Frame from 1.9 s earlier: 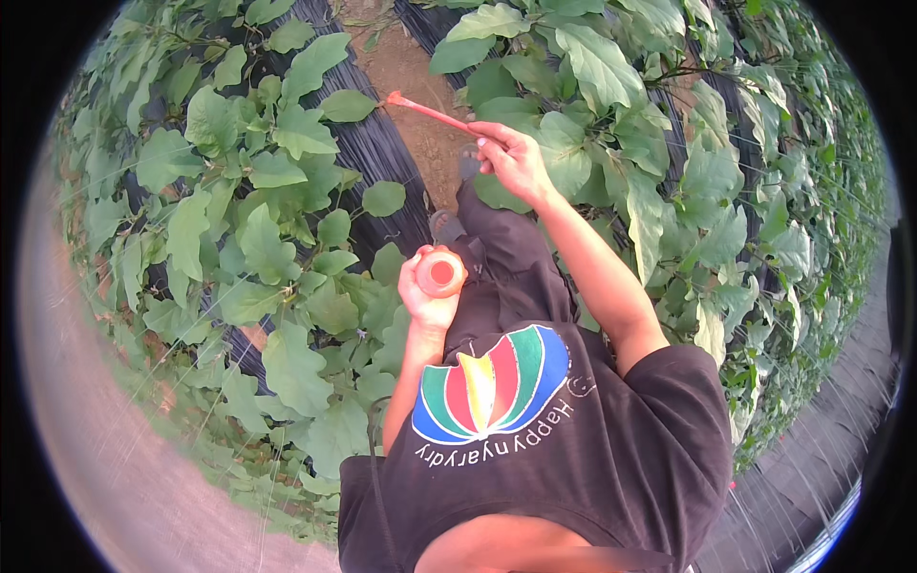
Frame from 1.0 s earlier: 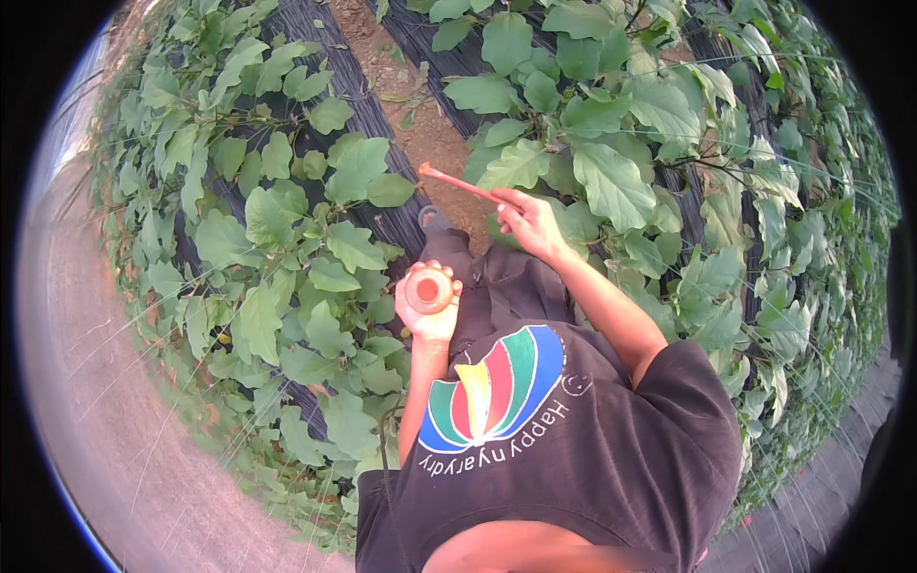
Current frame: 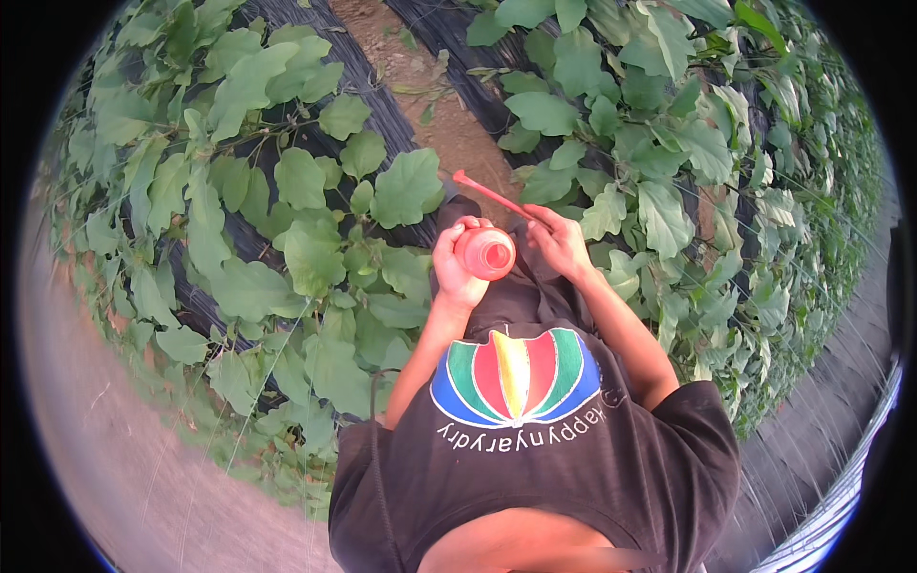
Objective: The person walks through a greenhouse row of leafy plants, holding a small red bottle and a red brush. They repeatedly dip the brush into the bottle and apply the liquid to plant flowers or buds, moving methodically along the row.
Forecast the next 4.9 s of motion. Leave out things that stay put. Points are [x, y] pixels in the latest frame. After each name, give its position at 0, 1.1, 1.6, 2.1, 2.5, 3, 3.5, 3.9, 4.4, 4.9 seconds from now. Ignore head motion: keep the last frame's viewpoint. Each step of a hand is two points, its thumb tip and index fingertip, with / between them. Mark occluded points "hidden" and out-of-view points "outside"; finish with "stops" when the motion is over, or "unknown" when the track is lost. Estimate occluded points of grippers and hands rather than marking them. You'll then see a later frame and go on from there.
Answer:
small red bottle: [486, 254] [499, 155] [495, 116] [503, 132] [484, 147] [484, 148] [486, 151] [503, 163] [495, 178] [494, 184]
red brush: [496, 198] [548, 89] [604, 104] [649, 125] [642, 121] [640, 129] [653, 117] [632, 112] hidden hidden
left hand: [456, 228]/[472, 227] [473, 118]/[498, 119] [472, 89]/[503, 91] [477, 100]/[508, 103] [453, 118]/[483, 118] [451, 122]/[479, 119] [452, 128]/[475, 124] [470, 135]/[486, 138] [460, 154]/[475, 153] [457, 161]/[474, 160]
right hand: [534, 225]/[527, 209] [571, 127]/[567, 111] [620, 135]/[618, 126] [648, 144]/[649, 139] [644, 142]/[643, 137] [643, 146]/[641, 143] [651, 134]/[649, 127] [628, 123]/[629, 124] [615, 125]/[622, 128] [609, 122]/[620, 125]

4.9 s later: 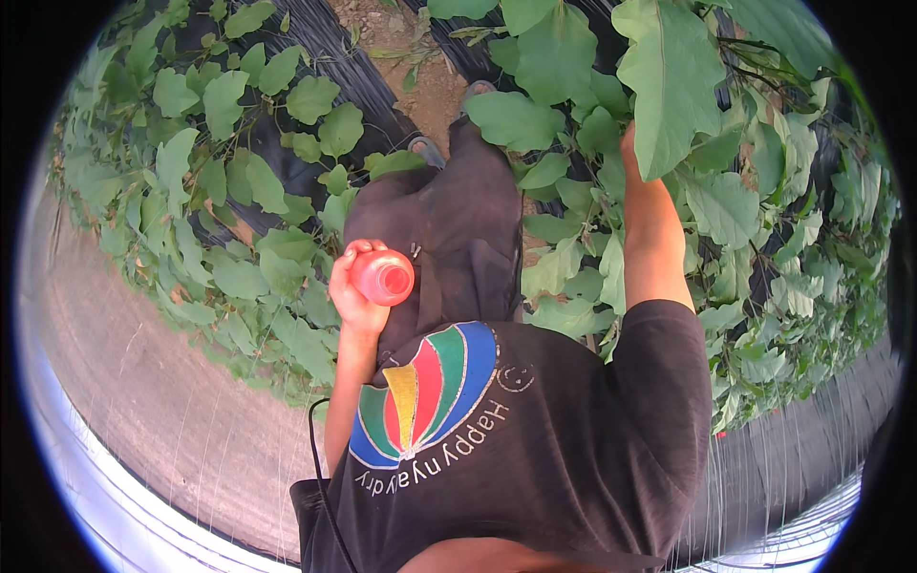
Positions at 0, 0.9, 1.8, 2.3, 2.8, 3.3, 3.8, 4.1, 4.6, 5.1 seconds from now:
small red bottle: [383, 276] [377, 283] [376, 241] [345, 189] [226, 138] [189, 102] [192, 129] [204, 128] [217, 129] [218, 131]
red brush: hidden hidden [717, 125] [569, 105] [504, 26] [611, 5] outside outside outside outside
left hand: [347, 255]/[364, 250] [344, 260]/[361, 256] [337, 212]/[356, 210] [307, 150]/[325, 151] [206, 108]/[215, 102] [173, 68]/[189, 61] [171, 97]/[188, 84] [179, 98]/[197, 82] [192, 98]/[210, 83] [191, 100]/[210, 83]
right hand: [621, 118]/[637, 122] [628, 125]/[640, 127] [699, 152]/[705, 143] [559, 163]/[569, 163] [510, 88]/[519, 93] [618, 30]/[625, 23] outside outside outside outside

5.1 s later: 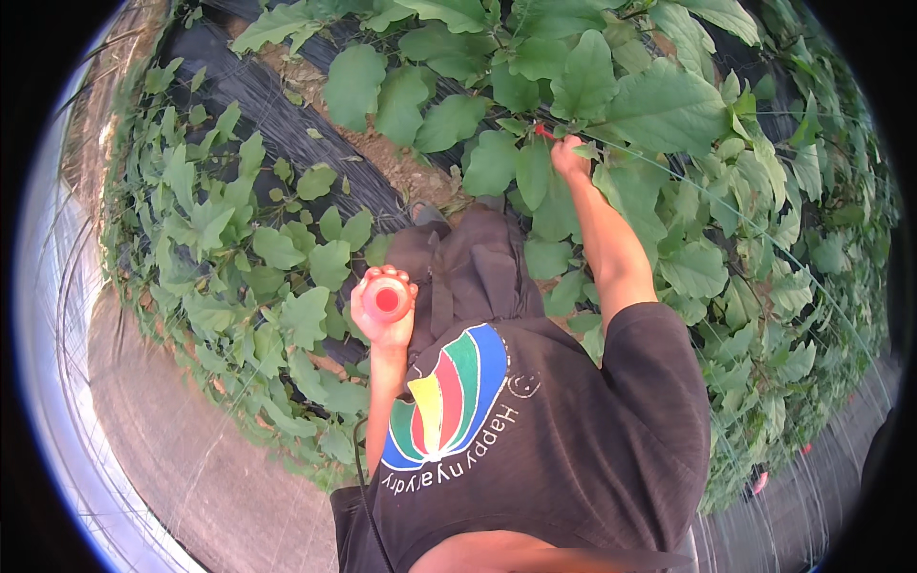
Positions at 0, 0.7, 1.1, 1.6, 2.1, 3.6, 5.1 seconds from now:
small red bottle: [385, 299] [309, 256] [282, 236] [295, 258] [317, 259] [332, 279] [249, 206]
red brush: [547, 133] [543, 151] [486, 113] [486, 58] [500, 66] [514, 66] [475, 66]
left hand: [363, 281]/[376, 275] [292, 239]/[303, 232] [267, 220]/[275, 216] [277, 249]/[284, 241] [299, 251]/[305, 241] [312, 276]/[320, 264] [236, 198]/[242, 187]
right hand: [559, 141]/[561, 144] [553, 171]/[558, 164] [500, 131]/[505, 124] [496, 57]/[501, 54] [507, 65]/[512, 65] [522, 69]/[523, 64] [493, 80]/[498, 69]

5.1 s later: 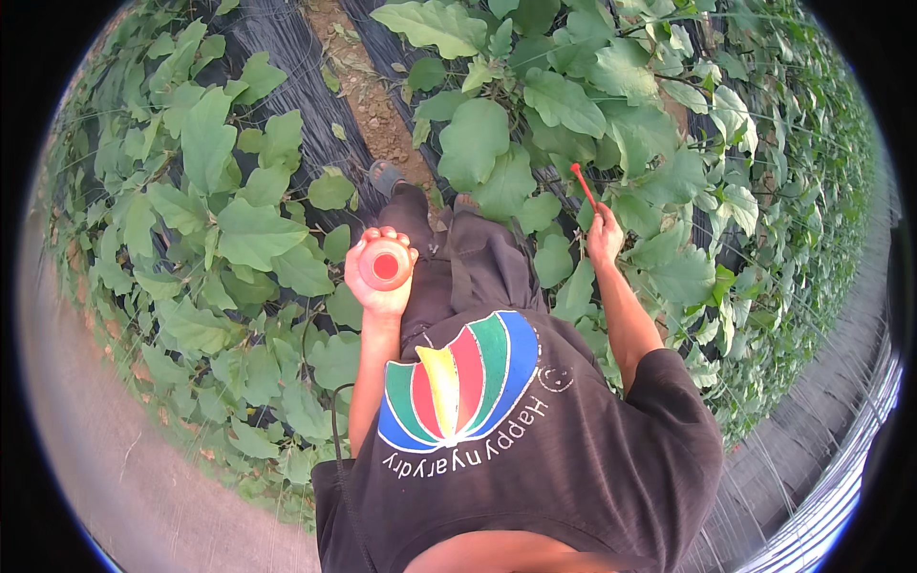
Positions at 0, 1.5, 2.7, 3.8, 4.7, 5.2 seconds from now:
small red bottle: [384, 265] [286, 133] [305, 136] [232, 51] outside outside
red brush: [586, 189] outside [498, 68] [521, 44] outside outside
left hand: [357, 243]/[376, 235] [264, 124]/[286, 108] [289, 126]/[305, 114] [229, 40]/[242, 32] outside outside
right hand: [599, 212]/[601, 202] [530, 4]/[533, 2] [509, 81]/[512, 85] [524, 54]/[529, 56] outside outside

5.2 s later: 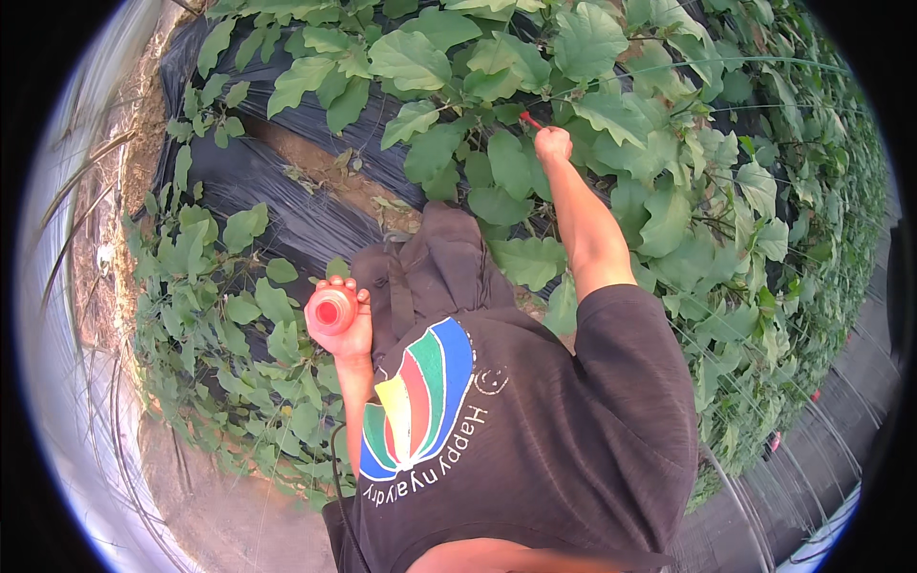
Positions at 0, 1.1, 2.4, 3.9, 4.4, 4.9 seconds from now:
small red bottle: [331, 309] [328, 297] [333, 302] [343, 304] [357, 318] [368, 342]
red brush: [533, 123] [528, 108] [508, 116] [508, 121] [475, 120] [486, 122]
left hand: [309, 299]/[325, 285] [308, 285]/[320, 275] [314, 287]/[324, 279] [320, 297]/[331, 283] [334, 316]/[342, 299] [350, 340]/[354, 325]
right hand: [544, 132]/[543, 131] [542, 118]/[536, 119] [527, 123]/[521, 122] [525, 138]/[524, 131] [493, 131]/[494, 124] [496, 126]/[502, 123]

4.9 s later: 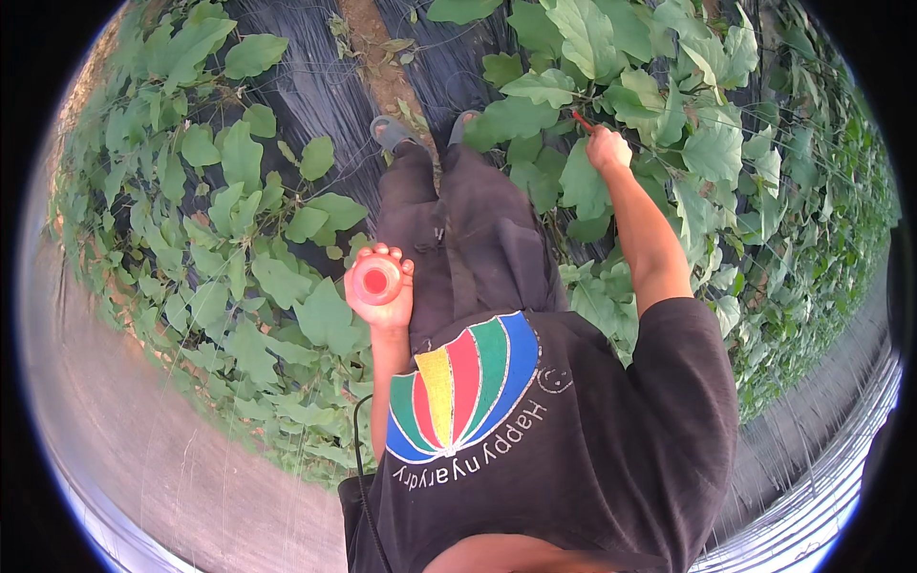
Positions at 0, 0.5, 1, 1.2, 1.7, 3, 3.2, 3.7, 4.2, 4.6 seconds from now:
small red bottle: [375, 279] [378, 290] [379, 288] [380, 290] [378, 296] [363, 276] [346, 254] [276, 215] [270, 168] [306, 181]
red brush: [585, 123] [583, 116] [585, 113] [588, 113] [575, 114] [571, 121] [564, 122] [490, 47] [556, 17] outside
left hand: [351, 266]/[367, 252] [356, 277]/[369, 267] [354, 277]/[368, 263] [354, 278]/[368, 265] [355, 284]/[366, 273] [340, 258]/[350, 250] [322, 235]/[332, 230] [257, 201]/[270, 187] [251, 153]/[261, 143] [287, 167]/[297, 154]
right hand: [593, 134]/[595, 134] [591, 126]/[595, 127] [594, 122]/[596, 120] [599, 121]/[601, 120] [583, 124]/[587, 123] [581, 133]/[585, 130] [573, 139]/[575, 133] [516, 82]/[518, 71] [569, 34]/[570, 33] [559, 4]/[560, 10]

